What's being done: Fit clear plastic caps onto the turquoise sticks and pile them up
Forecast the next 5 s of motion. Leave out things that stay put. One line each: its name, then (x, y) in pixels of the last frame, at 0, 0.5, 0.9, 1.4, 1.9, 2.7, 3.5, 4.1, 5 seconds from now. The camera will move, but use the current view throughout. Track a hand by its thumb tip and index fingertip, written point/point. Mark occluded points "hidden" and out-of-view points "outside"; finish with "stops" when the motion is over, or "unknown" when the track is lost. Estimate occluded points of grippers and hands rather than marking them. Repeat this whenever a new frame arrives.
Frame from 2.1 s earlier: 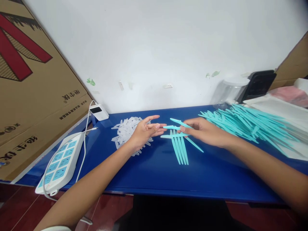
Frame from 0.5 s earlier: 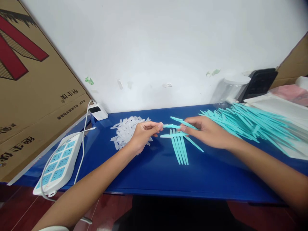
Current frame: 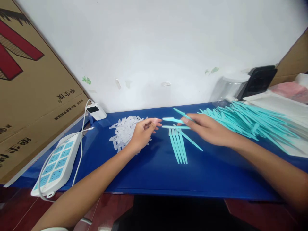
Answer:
small bunch of turquoise sticks: (180, 121) (187, 127) (189, 134) (191, 139) (192, 141) (187, 144) stops
single turquoise stick: hidden hidden hidden hidden (202, 144) (196, 142) (193, 135) (183, 124) (182, 126)
handful of clear plastic caps: hidden hidden hidden hidden hidden hidden (144, 126) (145, 125) (135, 119)
left hand: (158, 119)/(162, 122) (175, 158)/(170, 147) (176, 158)/(174, 147) (174, 155)/(177, 143) (171, 149)/(174, 141) (145, 122)/(145, 122) (152, 123)/(148, 124) (151, 115)/(155, 118) (145, 111)/(138, 121)
right hand: (183, 119)/(184, 129) (190, 128)/(196, 134) (187, 133)/(200, 139) (184, 135)/(198, 141) (188, 134)/(197, 139) (185, 135)/(192, 140) (185, 129)/(190, 134) (180, 123)/(181, 128) (180, 125)/(182, 131)

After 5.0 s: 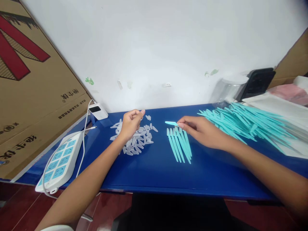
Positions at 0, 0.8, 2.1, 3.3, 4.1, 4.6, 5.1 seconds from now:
single turquoise stick: (181, 126) (182, 126) (181, 127) (182, 125) (180, 128) (178, 132) (178, 132)
handful of clear plastic caps: (136, 118) hidden (149, 125) (151, 128) hidden hidden hidden
clear plastic cap: hidden hidden (154, 123) (155, 122) (162, 126) (167, 130) (169, 132)
left hand: (146, 111)/(139, 120) (155, 138)/(148, 139) (157, 122)/(153, 127) (159, 121)/(159, 126) (161, 124)/(166, 122) (166, 130)/(172, 127) (168, 133)/(173, 136)
right hand: (179, 124)/(181, 130) (180, 125)/(182, 131) (178, 127)/(181, 133) (179, 124)/(182, 131) (177, 128)/(182, 136) (175, 132)/(174, 134) (175, 135)/(173, 133)

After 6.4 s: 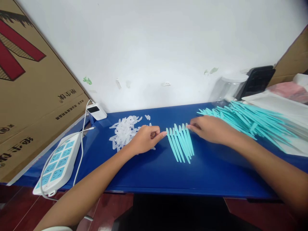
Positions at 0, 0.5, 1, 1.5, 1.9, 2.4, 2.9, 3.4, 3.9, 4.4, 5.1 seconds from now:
large bunch of turquoise sticks: hidden hidden hidden hidden (216, 116) (215, 105) (187, 112) (183, 117) (181, 119) (181, 120) (177, 124)
handful of clear plastic caps: hidden (140, 127) (156, 135) (146, 129) (147, 128) (148, 128) (150, 127) (149, 127) (148, 127) (148, 128) (152, 131)
left hand: (167, 134)/(155, 140) (142, 112)/(141, 121) (159, 119)/(161, 130) (151, 118)/(151, 125) (151, 122)/(152, 123) (154, 123)/(156, 124) (161, 121)/(161, 124) (161, 124)/(163, 123) (165, 126)/(163, 127) (165, 128)/(163, 127) (168, 133)/(169, 131)
right hand: (189, 126)/(196, 132) (166, 148)/(172, 144) (159, 146)/(168, 150) (195, 112)/(210, 117) (207, 120)/(222, 125) (217, 108)/(221, 111) (187, 114)/(195, 123) (183, 118)/(190, 126) (181, 122)/(191, 126) (181, 121)/(191, 126) (177, 126)/(186, 131)

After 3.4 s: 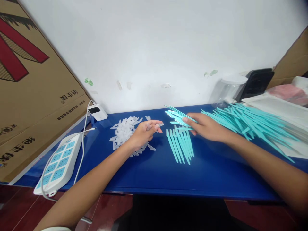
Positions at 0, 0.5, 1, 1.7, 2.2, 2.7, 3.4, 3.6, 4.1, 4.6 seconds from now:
large bunch of turquoise sticks: (182, 119) (181, 121) (181, 121) (176, 126) (181, 119) (181, 119) (180, 119) (181, 118) (182, 114) (179, 117)
handful of clear plastic caps: (149, 128) (148, 128) (148, 129) (152, 132) (154, 135) (153, 131) stops
left hand: (161, 125)/(163, 124) (164, 127)/(163, 128) (165, 129)/(163, 128) (168, 135)/(169, 132) (160, 128)/(165, 130) (168, 130)/(168, 134) (167, 131)/(166, 130) (169, 133)/(168, 132) (167, 127)/(162, 133) (168, 128)/(164, 133)
right hand: (182, 119)/(190, 127) (180, 123)/(191, 128) (180, 123)/(190, 128) (177, 127)/(186, 133) (180, 121)/(189, 126) (180, 121)/(190, 126) (181, 121)/(189, 126) (181, 121)/(189, 125) (184, 119)/(188, 120) (182, 121)/(186, 122)

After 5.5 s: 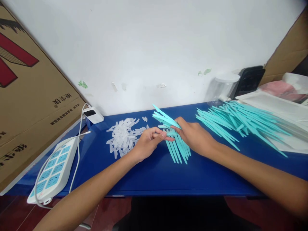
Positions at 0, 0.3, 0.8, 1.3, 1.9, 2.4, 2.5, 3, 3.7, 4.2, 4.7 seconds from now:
handful of clear plastic caps: (154, 135) (151, 133) (148, 129) (149, 132) (146, 128) (141, 125) (141, 125) (141, 126) (148, 133) stops
left hand: (168, 131)/(164, 138) (157, 127)/(157, 130) (155, 121)/(156, 124) (157, 128)/(161, 125) (158, 125)/(160, 127) (154, 122)/(156, 122) (154, 122)/(155, 122) (154, 122)/(155, 122) (155, 126)/(158, 125) (161, 127)/(160, 131) (162, 129)/(162, 130)
right hand: (174, 129)/(177, 129) (174, 125)/(180, 128) (176, 121)/(183, 127) (176, 122)/(184, 127) (176, 122)/(184, 127) (176, 123)/(185, 129) (177, 124)/(185, 129) (177, 127)/(185, 131) (176, 124)/(185, 129) (177, 122)/(186, 127) (175, 125)/(183, 130)

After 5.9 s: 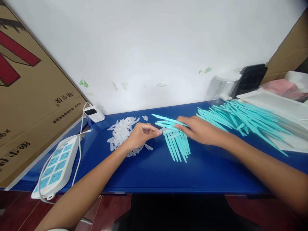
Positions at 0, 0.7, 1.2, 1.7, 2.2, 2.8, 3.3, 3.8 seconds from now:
left hand: (162, 133)/(161, 134) (164, 132)/(163, 134) (164, 131)/(160, 134) (163, 132)/(158, 136) (156, 128)/(160, 124) (151, 118)/(152, 122) (148, 116)/(150, 117) (149, 117)/(152, 118)
right hand: (175, 127)/(183, 130) (171, 130)/(180, 134) (170, 129)/(178, 133) (171, 131)/(177, 134) (175, 123)/(183, 127) (175, 126)/(183, 132) (188, 123)/(182, 123) (189, 122)/(184, 122)

